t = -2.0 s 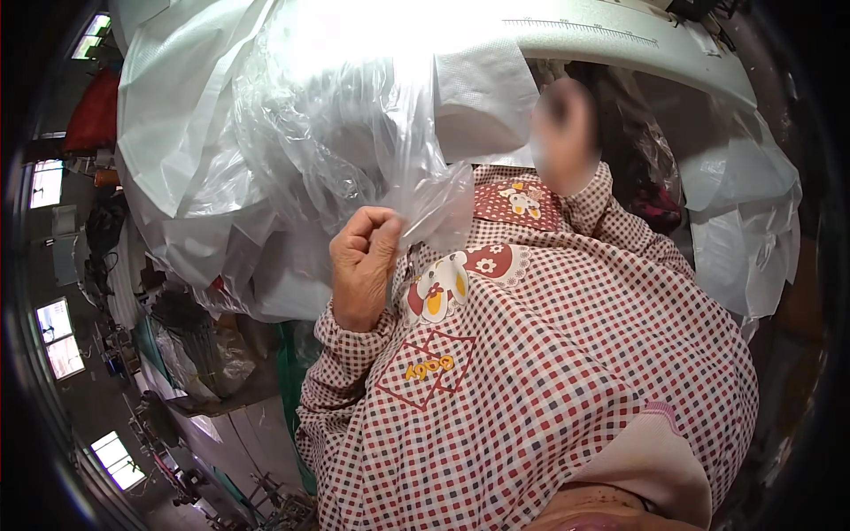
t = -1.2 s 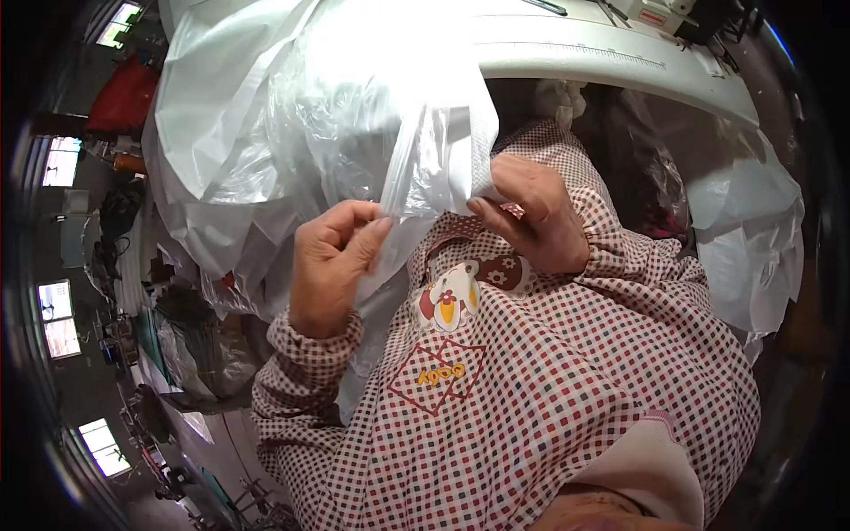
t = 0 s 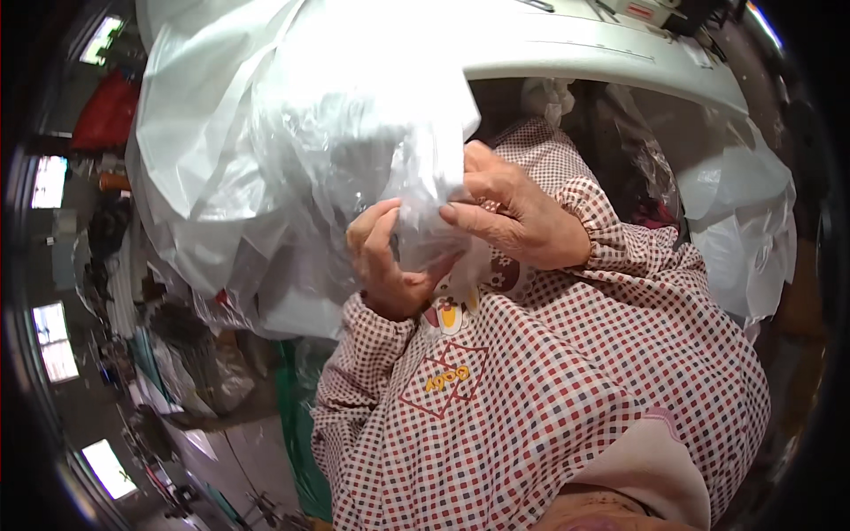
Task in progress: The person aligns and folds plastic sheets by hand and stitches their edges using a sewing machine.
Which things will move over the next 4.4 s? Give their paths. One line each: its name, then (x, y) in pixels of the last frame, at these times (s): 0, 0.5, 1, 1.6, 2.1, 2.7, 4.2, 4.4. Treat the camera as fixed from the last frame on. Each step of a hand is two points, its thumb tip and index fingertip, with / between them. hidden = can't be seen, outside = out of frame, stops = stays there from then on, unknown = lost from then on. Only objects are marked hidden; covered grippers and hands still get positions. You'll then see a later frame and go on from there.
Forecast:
white woven bag with clear plastic liner: (319, 133) (318, 104) (317, 163) (327, 180) (328, 185) (329, 192) (327, 99) (337, 86)
left hand: (459, 246)/(404, 209) (267, 210)/(235, 209) (414, 324)/(403, 299) (437, 212)/(460, 208) (445, 214)/(455, 211) (451, 211)/(453, 211) (439, 246)/(445, 231) (444, 250)/(450, 233)
right hand: (444, 216)/(448, 217) (449, 230)/(455, 254) (436, 243)/(439, 265) (443, 242)/(448, 259) (455, 243)/(476, 249) (466, 245)/(495, 242) (450, 186)/(462, 217) (454, 130)/(441, 136)

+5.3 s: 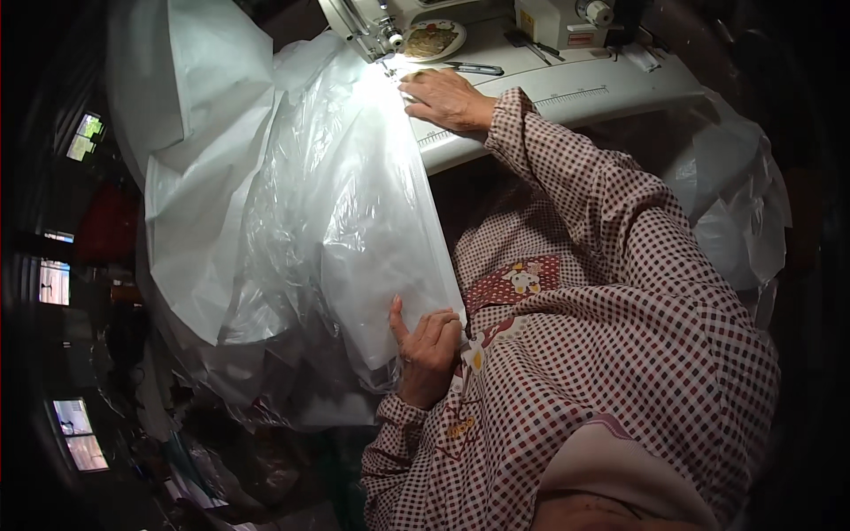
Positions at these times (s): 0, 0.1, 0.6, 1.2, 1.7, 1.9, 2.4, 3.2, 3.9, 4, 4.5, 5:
white woven bag with clear plastic liner: (299, 219) (302, 214) (298, 197) (281, 170) (260, 161) (256, 162) (252, 163) (252, 155) (255, 165) (256, 163) (263, 175) (263, 186)
left hand: (456, 330)/(456, 326) (456, 328)/(456, 324) (447, 292)/(445, 296) (421, 195)/(422, 201) (394, 140)/(398, 136) (389, 125)/(390, 121) (386, 112)/(384, 115) (388, 107)/(382, 100) (391, 119)/(390, 116) (394, 120)/(391, 117) stops
right hand: (410, 105)/(412, 92) (403, 111)/(405, 96) (400, 126)/(406, 107) (406, 131)/(406, 114) (408, 128)/(406, 116) (411, 123)/(405, 116) (399, 118)/(410, 115) (402, 113)/(406, 108) (404, 114)/(407, 108) (406, 113)/(409, 110) (408, 109)/(418, 107) (409, 109)/(416, 102)

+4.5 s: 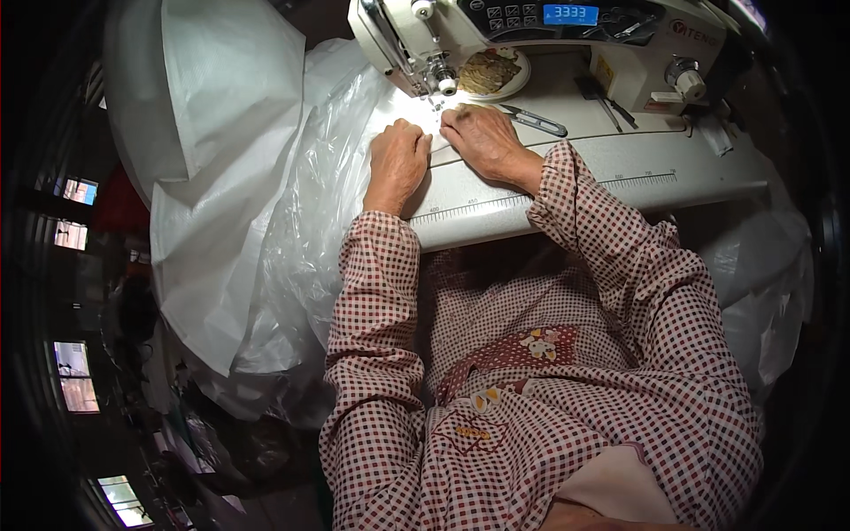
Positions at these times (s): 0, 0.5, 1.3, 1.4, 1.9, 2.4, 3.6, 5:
white woven bag with clear plastic liner: (279, 192) (278, 204) (272, 182) (265, 179) (262, 178) (264, 180) (275, 181) (269, 186)
left hand: (428, 139)/(420, 141) (433, 137)/(418, 135) (425, 149)/(432, 143) (421, 148)/(431, 139) (418, 144)/(430, 132) (417, 138)/(424, 129) (426, 127)/(427, 124) (419, 127)/(432, 117)
right hand: (445, 131)/(456, 128) (447, 131)/(455, 123) (460, 142)/(463, 139) (459, 141)/(462, 140) (462, 142)/(462, 140) (456, 140)/(458, 139) (463, 131)/(464, 127) (469, 125)/(469, 122)

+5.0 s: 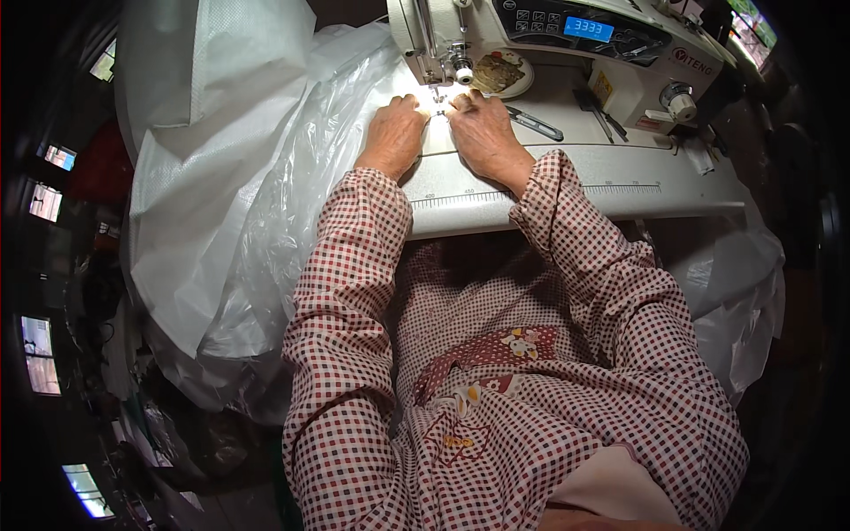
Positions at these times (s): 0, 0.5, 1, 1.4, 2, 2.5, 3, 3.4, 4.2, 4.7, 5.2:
white woven bag with clear plastic liner: (259, 166) (221, 157) (280, 160) (278, 198) (275, 259) (305, 222) (308, 233) (276, 242) (304, 250) (306, 257) (296, 291)
left hand: (414, 125)/(426, 117) (325, 45)/(336, 34) (226, 134)/(194, 124) (197, 239)/(188, 238) (195, 266)/(196, 260) (271, 199)/(251, 195) (243, 222)/(230, 227) (402, 206)/(398, 186) (314, 305)/(297, 300) (243, 260)/(242, 266) (426, 277)/(418, 271)
right hand: (461, 128)/(461, 125) (462, 130)/(459, 121) (465, 133)/(461, 119) (459, 133)/(458, 125) (429, 257)/(428, 258) (398, 302)/(384, 307) (398, 301)/(401, 318) (443, 271)/(436, 274) (418, 298)/(416, 305) (443, 298)/(439, 304) (428, 308)/(422, 309)

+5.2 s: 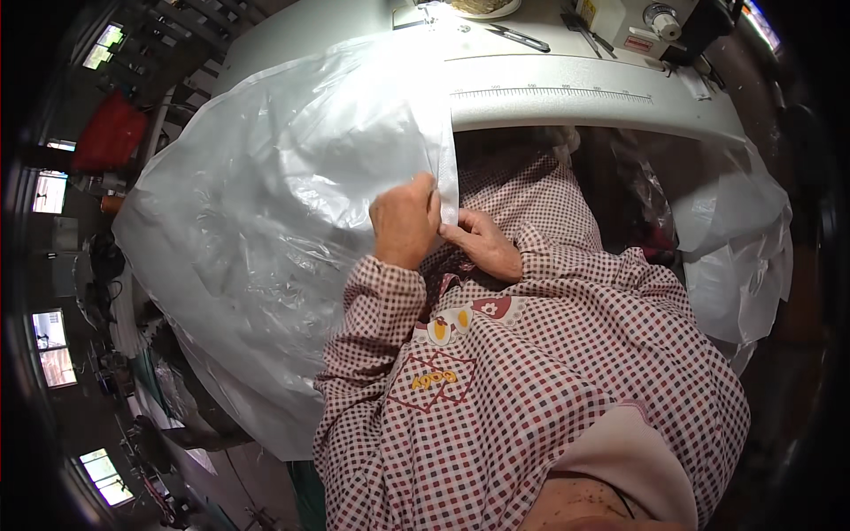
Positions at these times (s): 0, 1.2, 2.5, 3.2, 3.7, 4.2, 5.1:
white woven bag with clear plastic liner: (286, 212) (271, 219) (276, 218) (269, 173) (249, 146) (242, 141) (274, 196)
left hand: (438, 190)/(428, 184) (419, 216)/(419, 218) (423, 250)/(416, 208) (440, 159)/(444, 156) (430, 41)/(421, 50) (315, 76)/(313, 61) (323, 276)/(293, 256)
right hand: (440, 228)/(431, 231) (434, 248)/(437, 242) (439, 55)/(433, 45) (427, 62)/(442, 50) (431, 43)/(435, 41) (438, 27)/(437, 27) (431, 173)/(425, 173)

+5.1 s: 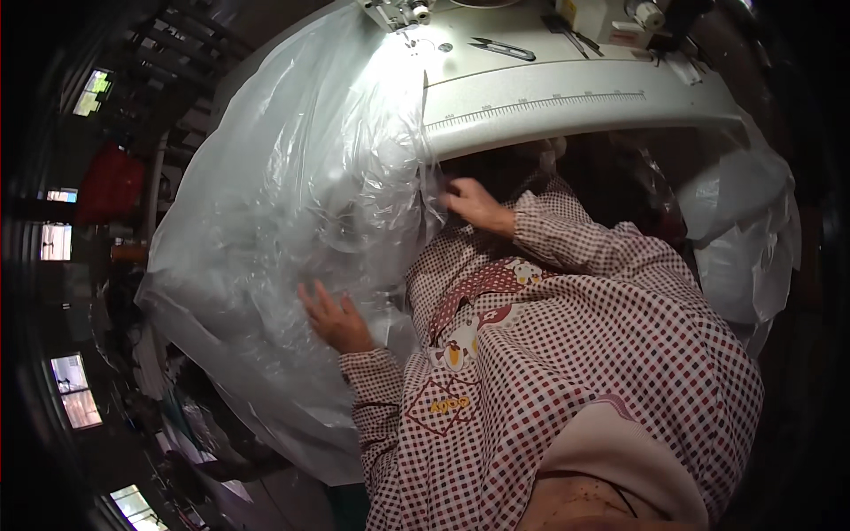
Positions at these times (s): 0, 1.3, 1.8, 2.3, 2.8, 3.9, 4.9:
white woven bag with clear plastic liner: (292, 226) (292, 220) (321, 228) (313, 253) (312, 267) (294, 265) (308, 229)
left hand: (344, 295)/(316, 279) (378, 241)/(374, 235) (278, 190)/(284, 196) (442, 242)/(444, 237) (448, 249)/(446, 248) (423, 286)/(424, 290) (442, 297)/(444, 261)
right hand: (437, 193)/(432, 192) (399, 198)/(412, 193) (475, 241)/(461, 235) (465, 264)/(447, 264) (459, 304)/(468, 293) (440, 155)/(425, 151) (419, 89)/(411, 84)

